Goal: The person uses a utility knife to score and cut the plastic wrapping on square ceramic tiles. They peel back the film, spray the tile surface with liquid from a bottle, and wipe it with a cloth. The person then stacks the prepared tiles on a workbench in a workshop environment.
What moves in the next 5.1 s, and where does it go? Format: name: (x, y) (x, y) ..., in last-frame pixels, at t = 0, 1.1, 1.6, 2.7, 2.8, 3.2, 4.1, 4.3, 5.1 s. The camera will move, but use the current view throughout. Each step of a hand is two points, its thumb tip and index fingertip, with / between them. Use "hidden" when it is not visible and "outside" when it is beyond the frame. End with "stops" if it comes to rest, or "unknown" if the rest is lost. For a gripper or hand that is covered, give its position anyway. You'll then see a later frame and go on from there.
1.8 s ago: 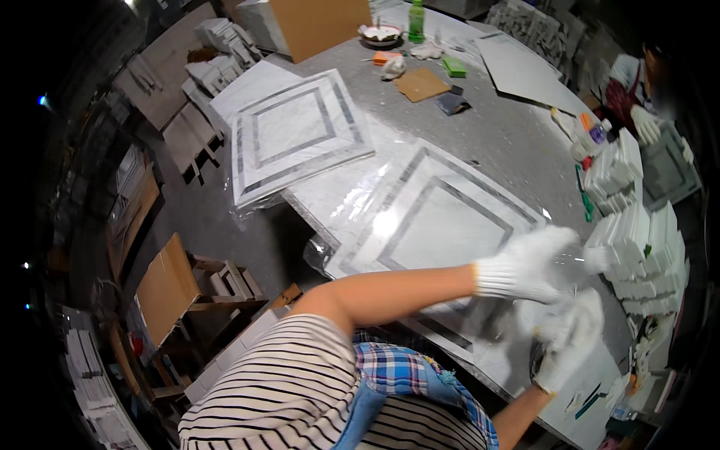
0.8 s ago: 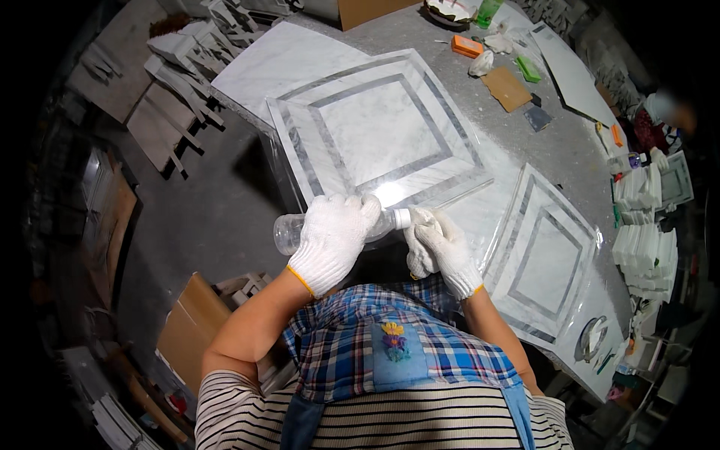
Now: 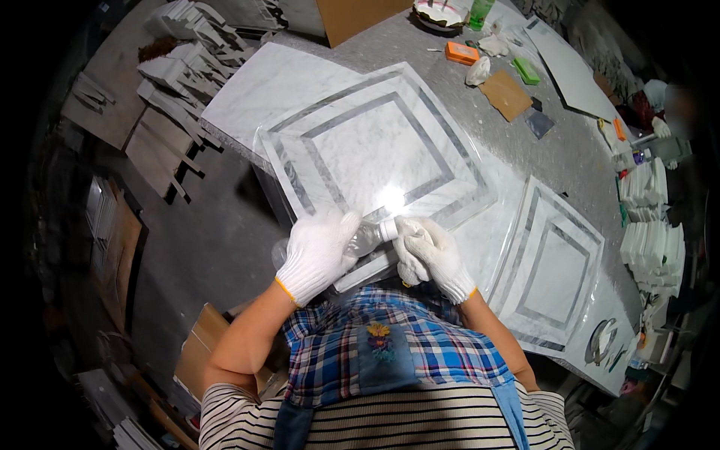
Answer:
clear plastic bottle with white cap: (343, 244) (348, 277) (358, 281) (353, 279) (355, 278) (353, 278) (338, 285) (335, 287) (334, 291)
white glove rag with yellow cuff: (409, 254) (438, 194) (421, 219) (484, 190) (438, 218) (483, 175) (409, 125) (401, 92) (317, 120)
left hand: (352, 252)/(352, 224) (357, 301)/(352, 262) (363, 307)/(360, 262) (362, 306)/(359, 265) (363, 308)/(360, 265) (360, 303)/(355, 268) (351, 309)/(330, 268) (348, 313)/(330, 272) (352, 315)/(331, 274)
right hand: (408, 241)/(397, 226) (429, 209)/(427, 203) (425, 227)/(420, 216) (478, 204)/(476, 199) (442, 225)/(439, 216) (477, 184)/(477, 180) (409, 130)/(409, 131) (401, 92)/(404, 95) (325, 126)/(323, 125)

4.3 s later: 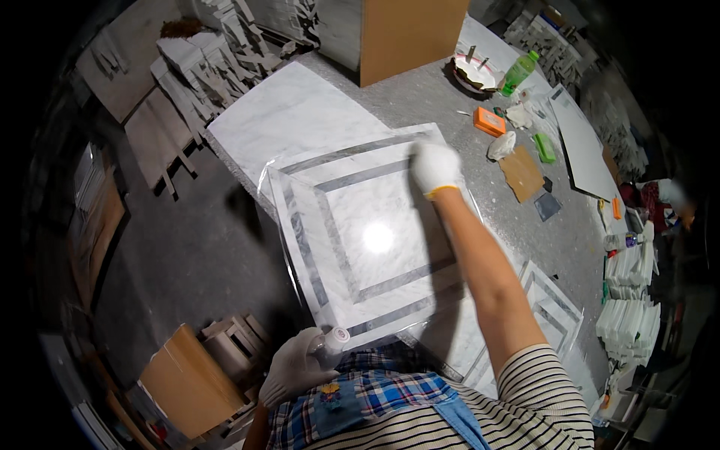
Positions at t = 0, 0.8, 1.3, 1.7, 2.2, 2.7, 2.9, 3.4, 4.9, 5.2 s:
clear plastic bottle with white cap: (326, 349) (323, 350) (323, 339) (334, 329) (337, 329) (327, 342) (333, 349) (360, 362) (560, 239) (559, 219)
white glove rag with yellow cuff: (420, 154) (330, 170) (360, 307) stops
left hand: (337, 375)/(322, 333) (340, 377)/(322, 335) (339, 371)/(324, 329) (342, 362)/(329, 320) (345, 362)/(334, 319) (344, 372)/(329, 325) (345, 375)/(331, 329) (369, 380)/(365, 330) (399, 368)/(395, 355) (362, 346)/(371, 344)
right hand: (420, 155)/(421, 157) (335, 178)/(334, 175) (361, 283)/(361, 266) (434, 200)/(444, 181) (436, 199)/(447, 182) (439, 213)/(453, 198) (439, 196)/(453, 183) (452, 294)/(466, 278) (538, 233)/(563, 224) (543, 216)/(567, 215)

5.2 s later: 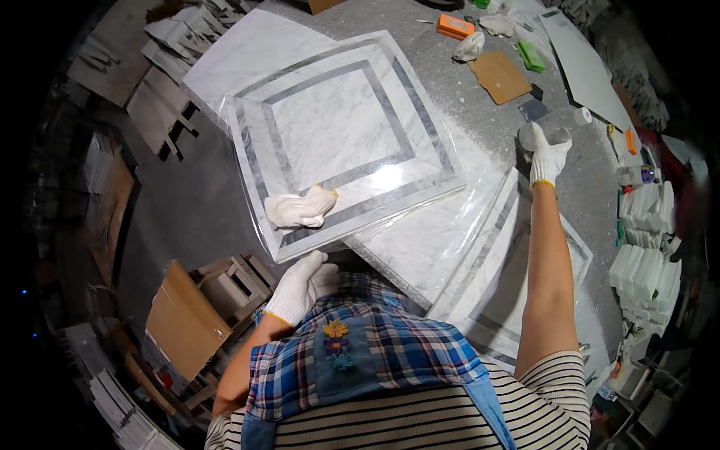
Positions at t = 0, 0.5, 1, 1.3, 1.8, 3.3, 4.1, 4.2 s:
square marble tile with grey borders: (334, 133) (330, 133) (308, 125) (312, 122) (308, 117) (330, 117) stops
left hand: (314, 258)/(328, 259) (273, 236)/(296, 237) (214, 179)/(227, 186) (208, 135)/(220, 143) (245, 165)/(248, 181) (247, 109)/(233, 106) (327, 215)/(327, 182) (333, 219)/(334, 185)
right hand: (532, 124)/(564, 128) (511, 154)/(536, 143) (361, 219)/(374, 199) (355, 202)/(361, 186) (445, 105)/(442, 96) (415, 232)/(424, 213) (415, 252)/(416, 233) (428, 259)/(431, 243)

